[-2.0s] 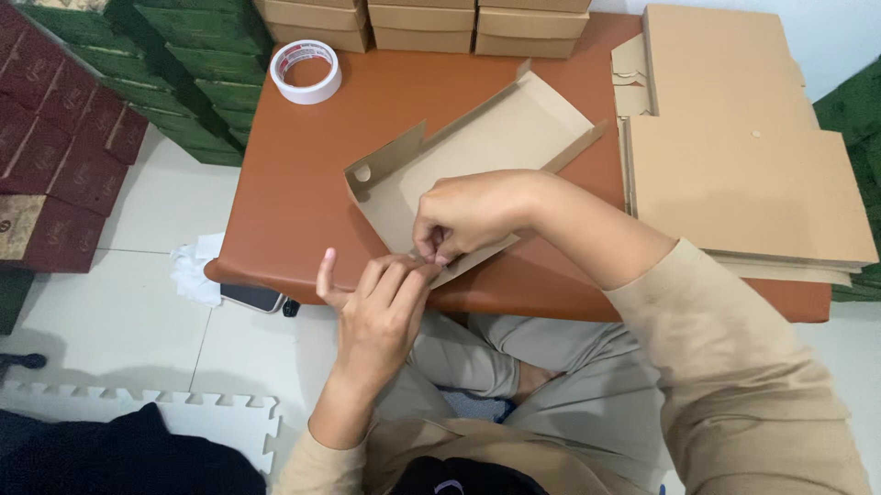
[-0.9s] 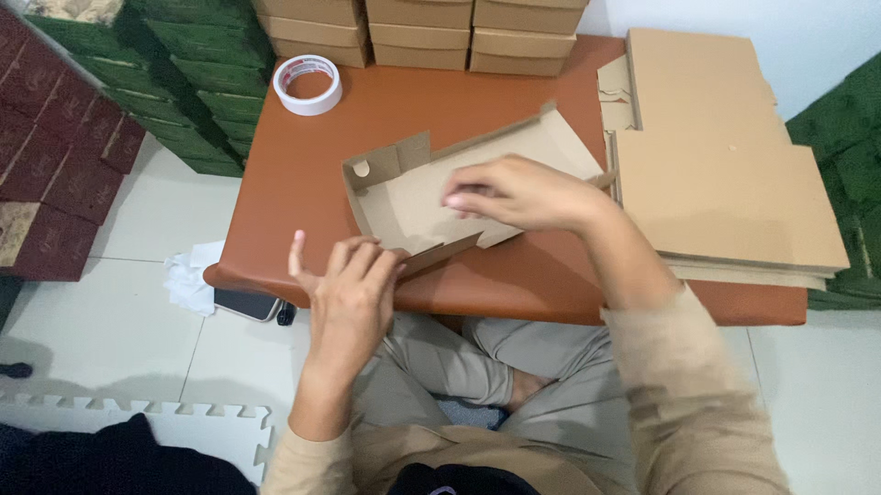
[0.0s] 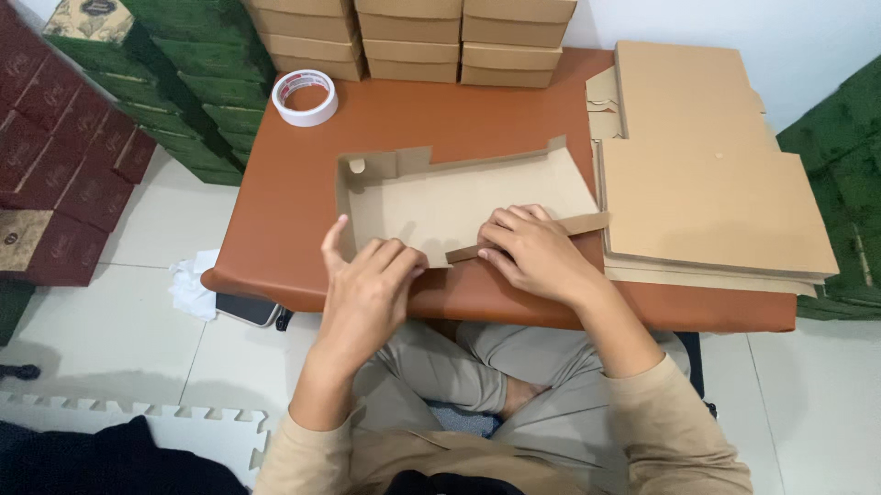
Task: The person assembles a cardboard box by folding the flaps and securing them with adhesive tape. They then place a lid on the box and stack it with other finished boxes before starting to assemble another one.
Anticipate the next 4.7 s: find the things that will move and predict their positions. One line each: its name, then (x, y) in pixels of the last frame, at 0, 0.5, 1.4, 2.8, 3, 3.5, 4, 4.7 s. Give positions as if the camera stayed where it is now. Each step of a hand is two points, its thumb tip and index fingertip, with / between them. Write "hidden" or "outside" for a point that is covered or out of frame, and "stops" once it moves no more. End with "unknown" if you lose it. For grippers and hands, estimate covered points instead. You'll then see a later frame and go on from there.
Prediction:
brown cardboard box with hinged lid: (461, 203) (442, 199) (416, 204) (446, 197) (441, 203) (449, 217) (457, 211) (467, 183)
left hand: (420, 266)/(419, 272) (412, 260)/(413, 262) (436, 262)/(444, 265) (434, 259)/(432, 268) (442, 269)/(437, 282) (439, 258)/(424, 227) (418, 184)/(438, 182) (465, 150)/(439, 132)
right hand: (484, 253)/(488, 249) (496, 237)/(488, 229) (513, 205)/(491, 167) (492, 226)/(492, 231) (494, 238)/(484, 244) (492, 249)/(485, 254) (508, 232)/(498, 241) (541, 170)/(522, 171)

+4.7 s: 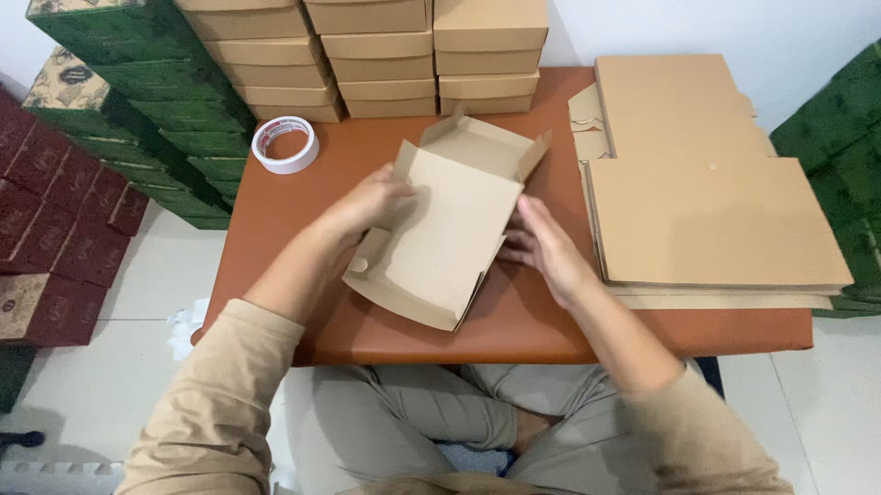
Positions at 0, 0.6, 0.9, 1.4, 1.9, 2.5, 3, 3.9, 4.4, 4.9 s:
brown cardboard box with hinged lid: (452, 217) (480, 220) (504, 229) (491, 180) (485, 181) (488, 196) (485, 196) (487, 201) (485, 209) (484, 213)
left hand: (446, 185)/(420, 166) (439, 211)/(445, 186) (460, 231)/(466, 204) (440, 206)/(456, 190) (444, 194)/(446, 187) (422, 170)/(434, 177) (424, 221)/(422, 179) (425, 222)/(428, 185) (416, 232)/(433, 188) (417, 215)/(432, 233)
right hand: (524, 201)/(507, 199) (514, 193)/(529, 178) (528, 239)/(543, 214) (527, 191)/(535, 162) (541, 173)/(537, 139) (544, 173)/(534, 174) (533, 181)/(526, 185) (543, 176)/(535, 185) (537, 177)/(541, 172) (546, 191)/(536, 184)

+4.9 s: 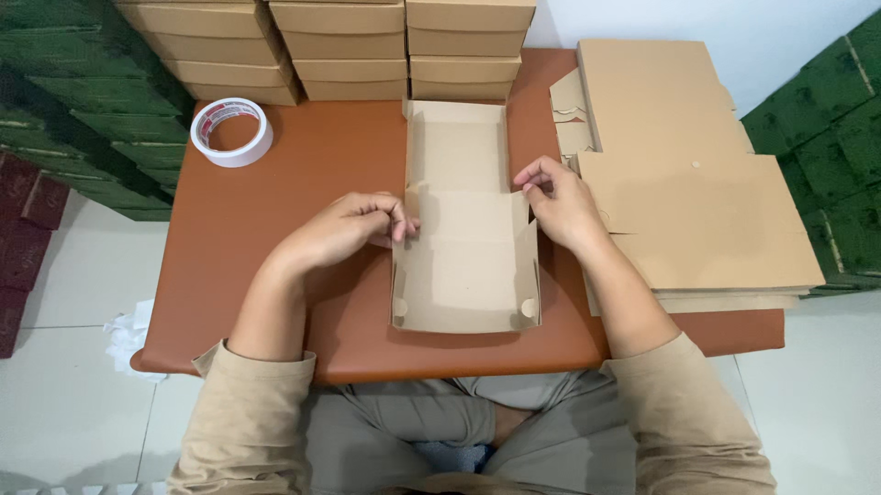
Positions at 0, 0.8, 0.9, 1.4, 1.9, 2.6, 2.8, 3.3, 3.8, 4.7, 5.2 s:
brown cardboard box with hinged lid: (464, 217) (460, 216) (456, 216) (459, 203) (459, 209) (462, 203) (456, 201) (433, 199) (424, 207) (426, 213) (430, 213)
left hand: (391, 222)/(409, 243) (421, 214)/(397, 190) (416, 214)/(400, 186) (403, 209)/(407, 185) (412, 202)/(390, 143) (448, 310)/(456, 292) (416, 317)/(431, 298) (410, 305)/(424, 291) (439, 286)/(430, 294) (448, 308)/(451, 305) (441, 301)/(446, 302)
right hand: (528, 191)/(518, 183) (531, 180)/(533, 182) (532, 187)/(535, 187) (525, 191)/(528, 179) (520, 219)/(513, 213) (518, 229)/(513, 216) (509, 249)/(502, 218) (479, 224)/(481, 213) (472, 269)/(456, 272) (457, 274)/(452, 270) (462, 281)/(451, 272)

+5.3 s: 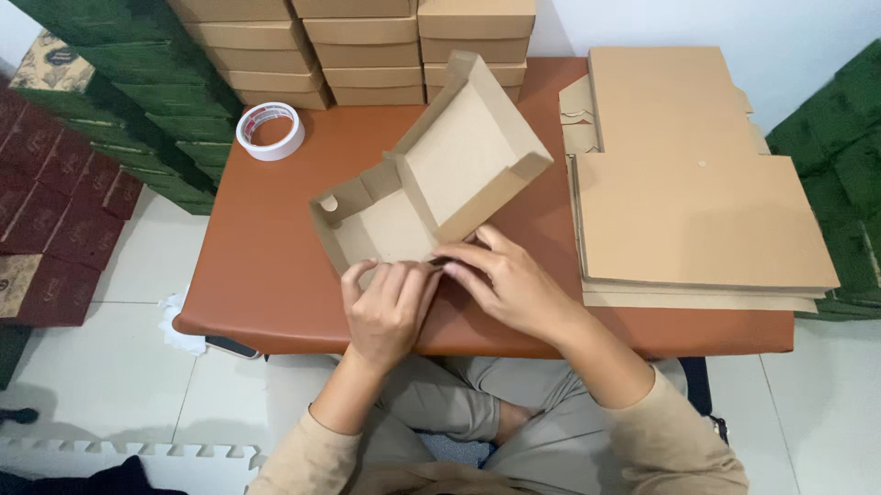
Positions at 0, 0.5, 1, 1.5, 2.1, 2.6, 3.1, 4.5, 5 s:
brown cardboard box with hinged lid: (424, 190) (423, 188) (416, 191) (401, 192) (405, 194) (406, 197) (397, 203) (406, 226) (397, 242)
left hand: (434, 270)/(428, 268) (424, 269)/(435, 237) (412, 252)/(417, 253) (409, 252)/(414, 256) (417, 254)/(426, 259) (421, 264)/(424, 265) (424, 267)/(425, 265) (347, 241)/(345, 234) (338, 287)/(348, 275)
right hand: (449, 271)/(438, 254) (445, 268)/(439, 258) (435, 277)/(445, 281) (432, 274)/(441, 280) (436, 278)/(441, 282) (427, 287)/(434, 288) (436, 273)/(429, 261) (471, 254)/(456, 257) (479, 237)/(454, 216)

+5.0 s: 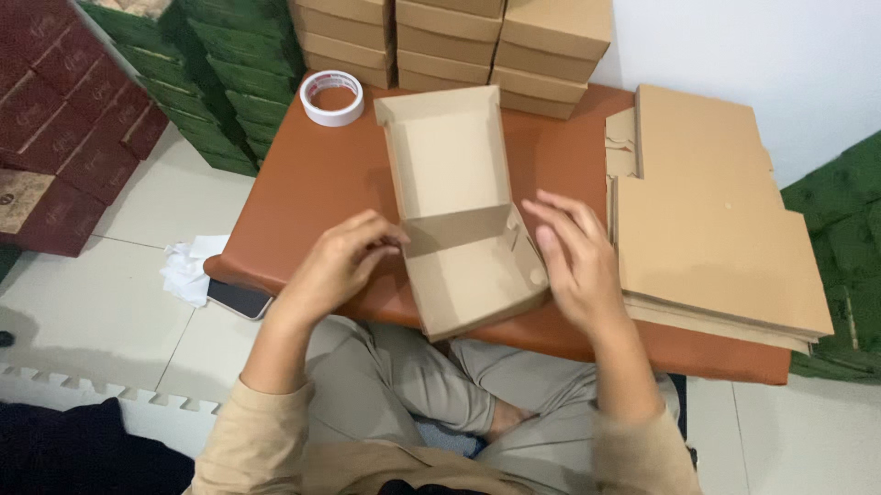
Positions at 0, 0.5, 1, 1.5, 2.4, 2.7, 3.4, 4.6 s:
brown cardboard box with hinged lid: (457, 220) (480, 216) (476, 226) (497, 214) (504, 212) (500, 212) (491, 217) (526, 219)
left hand: (392, 253)/(405, 243) (430, 261)/(428, 260) (428, 256)/(425, 258) (488, 277)/(487, 274) (508, 287)/(500, 280) (500, 283)/(497, 282) (495, 303)/(491, 288) (501, 284)/(504, 289)
right hand: (548, 226)/(523, 204) (492, 306)/(484, 299) (528, 329)/(492, 329) (506, 304)/(505, 301) (504, 301)/(507, 317) (505, 301)/(506, 313) (514, 291)/(512, 302) (507, 271)/(504, 284)

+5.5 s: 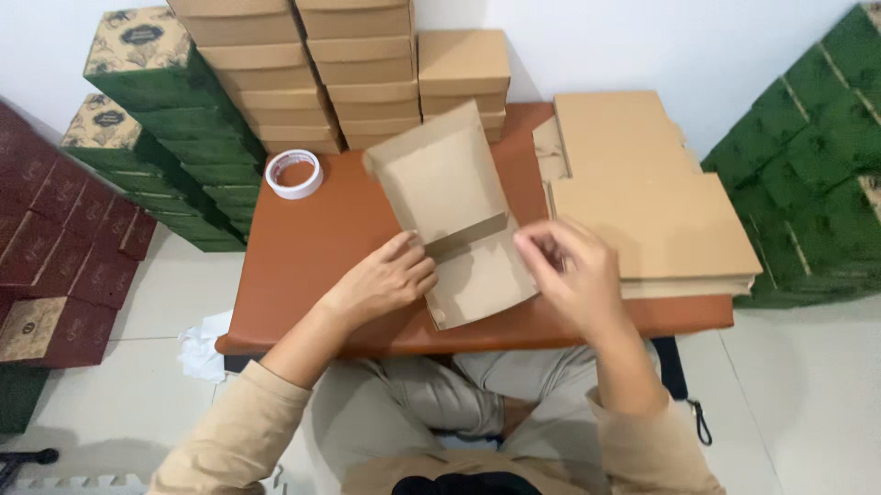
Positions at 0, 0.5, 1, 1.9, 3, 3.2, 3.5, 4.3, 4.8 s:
brown cardboard box with hinged lid: (454, 223) (483, 210) (447, 212) (455, 222) (452, 226) (452, 230) (448, 233) (443, 234) (438, 231)
left hand: (425, 271)/(422, 276) (484, 263)/(477, 269) (476, 254)/(473, 264) (377, 292)/(376, 289) (393, 278)/(390, 282) (401, 282)/(398, 284) (407, 287)/(403, 286) (401, 288)/(399, 288) (399, 291)/(400, 291)

